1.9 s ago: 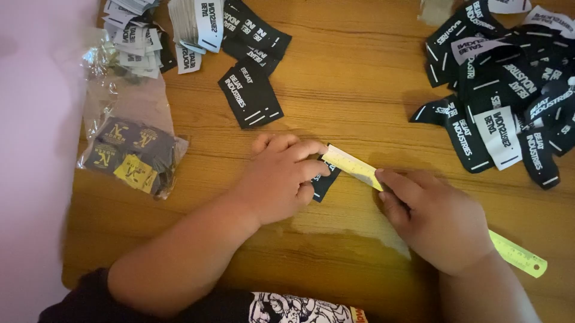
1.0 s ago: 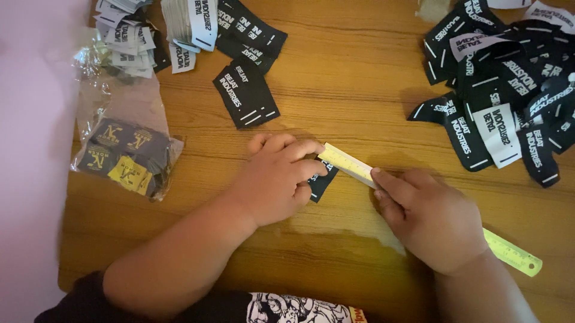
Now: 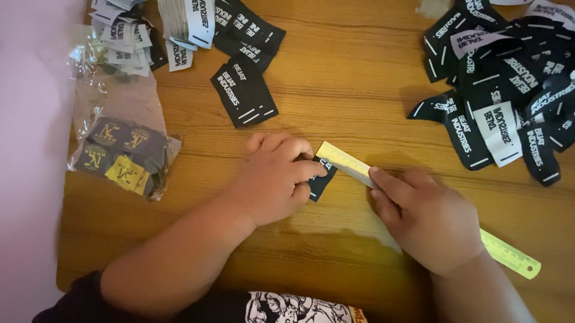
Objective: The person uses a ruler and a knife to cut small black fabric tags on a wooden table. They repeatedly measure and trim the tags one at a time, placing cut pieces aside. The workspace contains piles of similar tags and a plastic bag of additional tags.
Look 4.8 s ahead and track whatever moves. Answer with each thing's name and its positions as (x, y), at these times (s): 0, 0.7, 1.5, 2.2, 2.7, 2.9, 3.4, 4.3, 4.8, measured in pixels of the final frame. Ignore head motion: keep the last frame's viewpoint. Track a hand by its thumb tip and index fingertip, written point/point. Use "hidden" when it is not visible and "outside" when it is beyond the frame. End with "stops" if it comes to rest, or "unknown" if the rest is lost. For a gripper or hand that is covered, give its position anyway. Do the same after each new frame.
black fabric tag: (321, 176) (320, 175) (320, 176) (320, 176) (325, 171) (328, 166) (340, 163) stops
left hand: (301, 180)/(323, 176) (304, 179)/(323, 178) (303, 179)/(323, 176) (302, 180)/(322, 177) (307, 185)/(322, 174) (320, 196)/(329, 161) (319, 194)/(328, 156) (321, 200)/(332, 172) (323, 200)/(333, 172)
right hand: (378, 192)/(376, 170) (375, 191)/(376, 171) (377, 190)/(376, 171) (377, 191)/(375, 170) (380, 188)/(383, 167) (395, 179)/(399, 155) (383, 188)/(382, 167) (377, 188)/(378, 168) (376, 189)/(376, 167)

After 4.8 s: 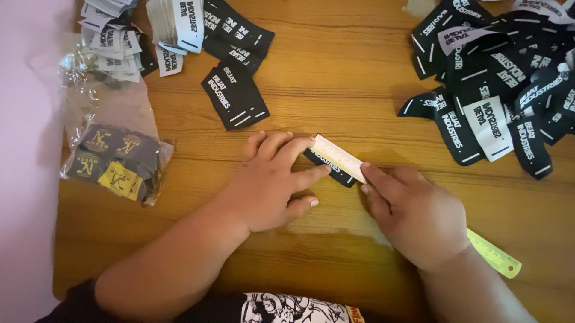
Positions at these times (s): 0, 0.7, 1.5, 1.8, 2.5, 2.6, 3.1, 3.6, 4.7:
metal ruler: (414, 205) (412, 211) (416, 212) (417, 216) (415, 214) (415, 215) (416, 215) (415, 213) (418, 204)
right hand: (369, 188)/(368, 165) (365, 193)/(366, 169) (365, 193)/(365, 171) (368, 190)/(370, 173) (365, 193)/(365, 181) (364, 191)/(366, 180) (366, 193)/(367, 181) (366, 191)/(368, 180) (374, 184)/(386, 168)

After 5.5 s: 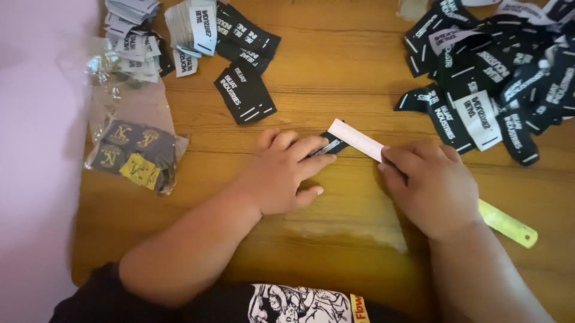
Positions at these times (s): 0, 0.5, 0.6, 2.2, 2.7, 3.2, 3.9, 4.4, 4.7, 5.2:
metal ruler: (430, 181) (465, 199) (475, 203) hidden hidden hidden hidden hidden (479, 214) (464, 202)
black fabric tag: (329, 144) (377, 127) (386, 124) hidden hidden hidden hidden hidden hidden hidden
black fabric tag: (242, 93) (252, 106) (253, 105) (296, 141) (303, 159) (310, 175) (312, 184) (312, 184) (312, 184) (310, 163)
black fabric tag: hidden hidden hidden hidden hidden hidden hidden hidden (277, 97) (193, 105)
left hand: (320, 190)/(333, 158) (301, 159)/(281, 125) (299, 159)/(282, 124) (278, 141)/(277, 149) unknown
right hand: (385, 166)/(387, 154) (427, 166)/(429, 159) (440, 165)/(444, 159) unknown

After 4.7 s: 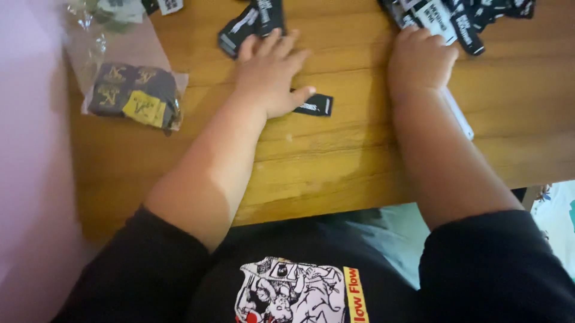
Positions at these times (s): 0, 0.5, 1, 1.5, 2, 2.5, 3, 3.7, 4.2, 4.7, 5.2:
metal ruler: (449, 100) (437, 90) (456, 13) (421, 26) (406, 38) (388, 53) (388, 53) (398, 59) (391, 64) (393, 59) (392, 65)
black fabric tag: (312, 104) (305, 85) (301, 72) (297, 71) (295, 69) stops
black fabric tag: (270, 16) (189, 35) stops
left hand: (313, 86)/(309, 47) (308, 93)/(309, 73) (305, 78)/(302, 69) (305, 81)/(305, 63) (303, 79)/(303, 62) (305, 76)/(304, 57) (308, 73)/(308, 52) (307, 79)/(305, 51) (306, 78)/(303, 54) stops
right hand: (412, 43)/(415, 38) (413, 38)/(408, 39) (447, 26)/(444, 15) (420, 34)/(417, 21) (399, 41)/(389, 32) (354, 53)/(352, 34) (353, 51)/(350, 33) (351, 57)/(352, 41) (349, 60)/(348, 48) (350, 57)/(346, 42) (350, 61)/(345, 52)

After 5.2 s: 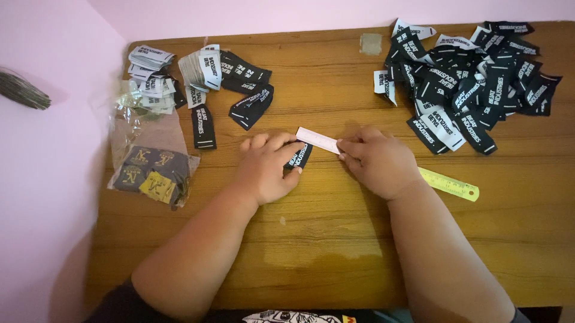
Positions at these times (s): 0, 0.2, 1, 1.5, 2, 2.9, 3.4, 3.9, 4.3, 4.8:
metal ruler: (385, 163) (387, 161) (387, 157) (388, 156) (394, 154) (400, 167) (400, 163) (383, 162) stops
black fabric tag: (298, 152) (299, 152) (299, 153) (304, 156) (307, 151) (308, 153) (307, 163) (308, 148) stops
left hand: (298, 171)/(302, 147) (298, 172)/(302, 147) (299, 173)/(302, 148) (299, 174)/(304, 152) (304, 177)/(306, 149) (305, 184)/(308, 154) (304, 182)/(309, 165) (306, 179)/(301, 154) (306, 178)/(306, 154) (306, 180)/(306, 157)
right hand: (343, 156)/(341, 146) (344, 156)/(341, 147) (346, 154)/(340, 147) (346, 153)/(342, 149) (362, 146)/(357, 136) (362, 150)/(357, 143) (363, 147)/(362, 143) (345, 149)/(341, 138) (339, 155)/(333, 140) (344, 158)/(340, 143)

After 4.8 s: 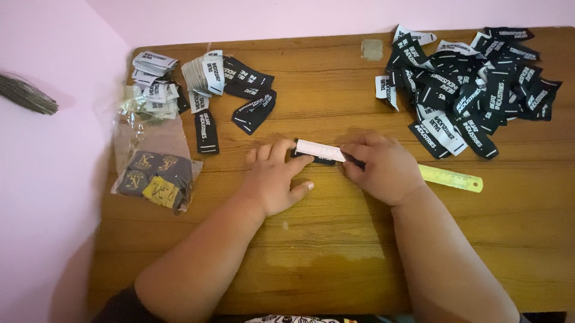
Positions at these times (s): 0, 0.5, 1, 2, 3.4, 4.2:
metal ruler: (388, 166) (387, 171) (388, 170) (379, 180) (383, 173) (383, 175)
right hand: (346, 163)/(342, 148) (344, 168)/(341, 153) (344, 166)/(342, 153) (339, 171)/(339, 157) (344, 168)/(343, 159) (344, 168)/(345, 160)

